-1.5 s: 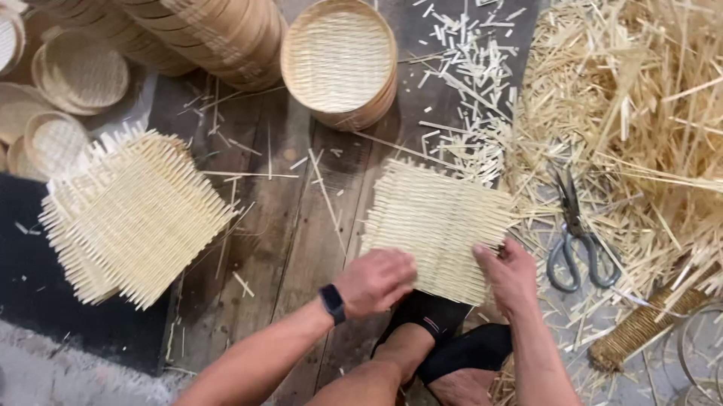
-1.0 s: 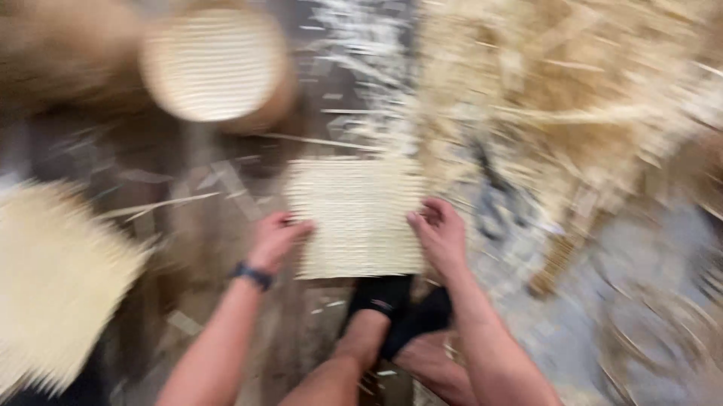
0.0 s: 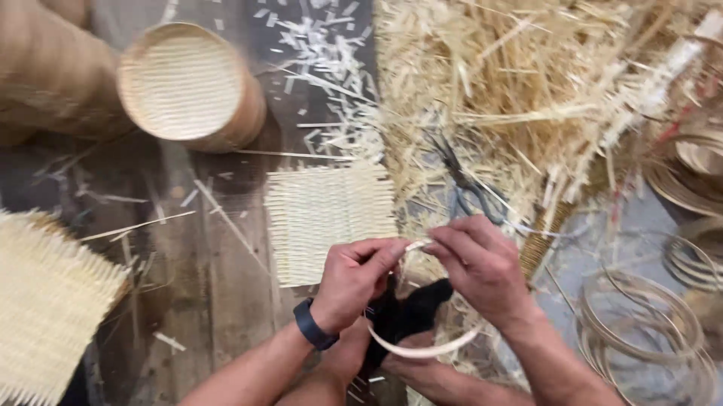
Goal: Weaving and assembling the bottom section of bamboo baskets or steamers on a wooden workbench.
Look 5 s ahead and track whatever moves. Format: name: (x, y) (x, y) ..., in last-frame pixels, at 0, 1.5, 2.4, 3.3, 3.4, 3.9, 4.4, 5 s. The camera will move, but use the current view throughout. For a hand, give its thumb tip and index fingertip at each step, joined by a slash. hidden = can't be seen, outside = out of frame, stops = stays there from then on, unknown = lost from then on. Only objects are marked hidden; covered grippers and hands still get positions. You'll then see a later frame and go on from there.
woven bamboo mat (tray base): (330, 222) (330, 222) (330, 222) (330, 222) (330, 222) (330, 222) (357, 236) (342, 238)
thin bamboo hoop: (423, 299) (366, 280) (341, 232) (345, 235) (347, 236) (346, 237) (353, 238) (347, 237)
left hand: (402, 248)/(411, 244) (325, 222)/(324, 239) (297, 243)/(286, 236) (300, 244)/(295, 233) (303, 242)/(296, 231) (300, 244)/(296, 234) (336, 199)/(340, 191) (332, 188)/(335, 189)
right hand: (433, 247)/(430, 228) (406, 228)/(414, 255) (384, 220)/(390, 213) (387, 226)/(393, 218) (389, 226)/(395, 218) (390, 227)/(393, 219) (358, 281)/(357, 294) (366, 200)/(374, 202)

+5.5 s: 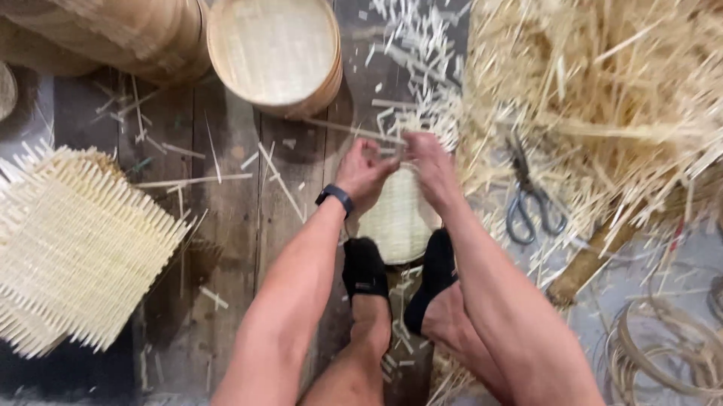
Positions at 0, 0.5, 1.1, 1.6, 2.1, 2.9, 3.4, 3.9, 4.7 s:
woven bamboo mat (tray base): (400, 212) (384, 216) (395, 213) (411, 201) (409, 199) (401, 203) (421, 207) (419, 211) (418, 213)
thin bamboo hoop: (400, 212) (386, 216) (395, 214) (411, 202) (410, 198) (402, 205) (421, 206) (420, 211) (419, 213)
round wooden mold with knob: (403, 265) hidden hidden (407, 201) (406, 198) (399, 203) (418, 206) (417, 211) (416, 214)
large grey-handled scissors: (525, 188) (525, 188) (525, 188) (525, 188) (532, 231) (530, 244) (485, 224) (494, 215) (489, 218)
left hand: (397, 165)/(380, 151) (344, 199)/(342, 198) (363, 215)/(356, 200) (408, 246)/(422, 242) (438, 228)/(427, 172) (426, 233)/(394, 175) (441, 236)/(438, 182) (428, 244)/(445, 191) (427, 243)/(437, 187)
right hand: (427, 143)/(420, 142) (360, 170)/(389, 171) (477, 167)/(474, 171) (528, 237)/(554, 219) (511, 251)/(530, 256) (507, 259)/(516, 274) (483, 246)/(503, 244) (499, 224)/(516, 218) (489, 235)/(515, 220)

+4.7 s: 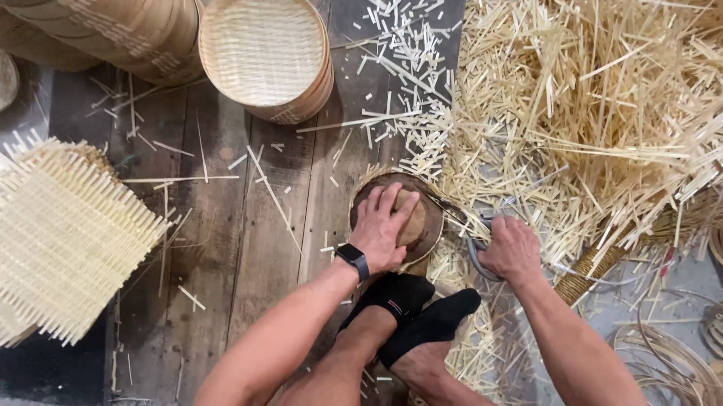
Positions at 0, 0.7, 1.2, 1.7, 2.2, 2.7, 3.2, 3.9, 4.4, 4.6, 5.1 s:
large grey-handled scissors: (470, 226) (467, 216) (467, 215) (468, 218) (471, 216) (478, 217) (470, 219) (466, 217) (511, 205) stops
left hand: (404, 249)/(415, 193) (388, 249)/(423, 201) (412, 242)/(410, 183) (411, 246)/(422, 193) (396, 251)/(426, 199) (413, 249)/(415, 190) (415, 249)/(416, 190) (392, 260)/(428, 223) (405, 175)/(397, 169) (416, 180)/(408, 181) (371, 189)/(363, 194)
right hand: (470, 242)/(497, 228) (466, 238)/(497, 227) (473, 235)/(492, 228) (477, 231)/(497, 231) (488, 237)/(500, 221) (489, 234)/(506, 234) (481, 237)/(499, 230) (470, 233)/(497, 227) (475, 238)/(490, 225) (433, 226)/(434, 228) (433, 237)/(431, 238)

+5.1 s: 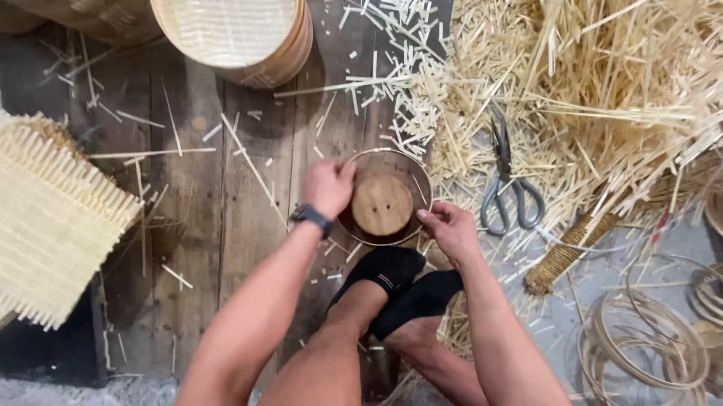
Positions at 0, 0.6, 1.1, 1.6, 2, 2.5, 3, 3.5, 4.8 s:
woven bamboo mat (tray base): hidden hidden hidden (385, 201) (360, 186) (369, 145) outside outside outside
thin bamboo hoop: (384, 196) (380, 189) (373, 189) (385, 201) (360, 186) (369, 145) outside outside outside
round wooden mold with knob: (384, 200) (381, 187) (376, 193) (395, 207) (473, 204) (490, 226) (483, 228) (482, 233) (344, 210)
short stack of round bamboo trays: (234, 34) (234, 34) (234, 34) (234, 34) (234, 34) (234, 34) (234, 34) (234, 34) outside
left hand: (355, 164)/(348, 170) (340, 199)/(350, 198) (336, 191)/(332, 188) (362, 194)/(364, 179) (321, 143)/(326, 153) (365, 208)/(376, 185) (199, 68)/(209, 41) (203, 71)/(188, 37) (204, 64)/(218, 47)
right hand: (420, 212)/(419, 213) (412, 220)/(406, 226) (415, 206)/(434, 195) (400, 198)/(407, 198) (507, 199)/(493, 210) (468, 219)/(519, 208) (460, 222)/(512, 214) (463, 226)/(505, 213) (479, 187)/(475, 194)

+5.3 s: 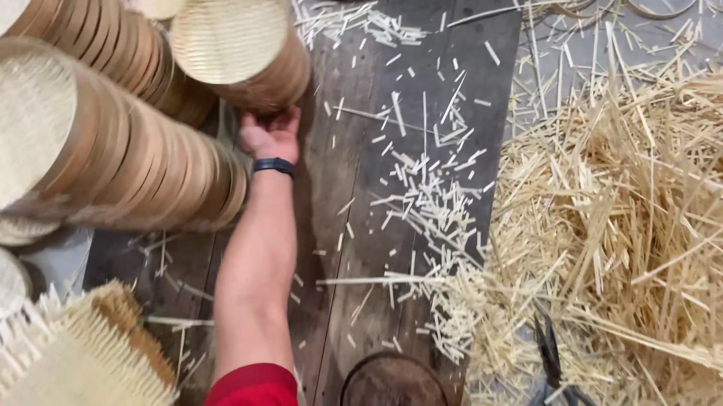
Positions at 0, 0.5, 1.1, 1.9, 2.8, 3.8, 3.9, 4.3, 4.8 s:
woven bamboo mat (tray base): (229, 34) (172, 36) (172, 36) (172, 36) hidden hidden hidden hidden hidden
thin bamboo hoop: (229, 34) (172, 36) (172, 36) (172, 36) hidden hidden hidden hidden hidden
short stack of round bamboo trays: (244, 52) (228, 79) (228, 79) (228, 79) (228, 79) hidden hidden hidden hidden
woven bamboo mat with long protruding strips: (73, 361) (73, 361) (91, 374) outside (420, 389) (426, 401) (422, 397) outside outside
left hand: (245, 113)/(263, 104) (302, 190)/(302, 176) outside outside (361, 393)/(353, 380) outside outside outside outside

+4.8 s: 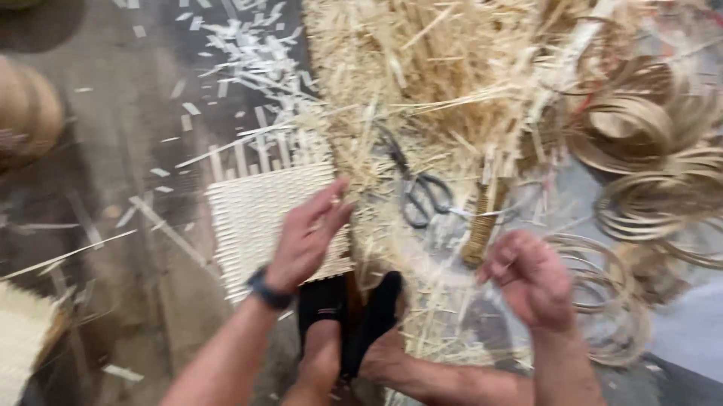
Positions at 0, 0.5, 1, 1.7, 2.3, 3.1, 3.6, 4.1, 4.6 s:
woven bamboo mat with long protruding strips: (279, 229) (279, 229) (279, 229) (279, 229) (279, 229) (279, 229) (279, 229) (279, 229) (292, 240)
thin bamboo hoop: (446, 235) (322, 323) (299, 344) (306, 316) (294, 241) (293, 240) (293, 242) stops
left hand: (344, 210)/(345, 187) (288, 264)/(295, 283) (237, 260)/(256, 309) (250, 254)/(253, 275) (242, 246)/(238, 239) (243, 248)/(239, 247) (245, 247)/(241, 244) (246, 248)/(239, 243) (274, 218)/(269, 200)
right hand: (526, 249)/(512, 250) (307, 276)/(306, 264) (257, 308)/(245, 303) (332, 246)/(328, 268) (342, 232)/(347, 221) (342, 228)/(342, 219) (340, 230)/(344, 222) (337, 226)/(344, 219) (308, 283)/(311, 299)

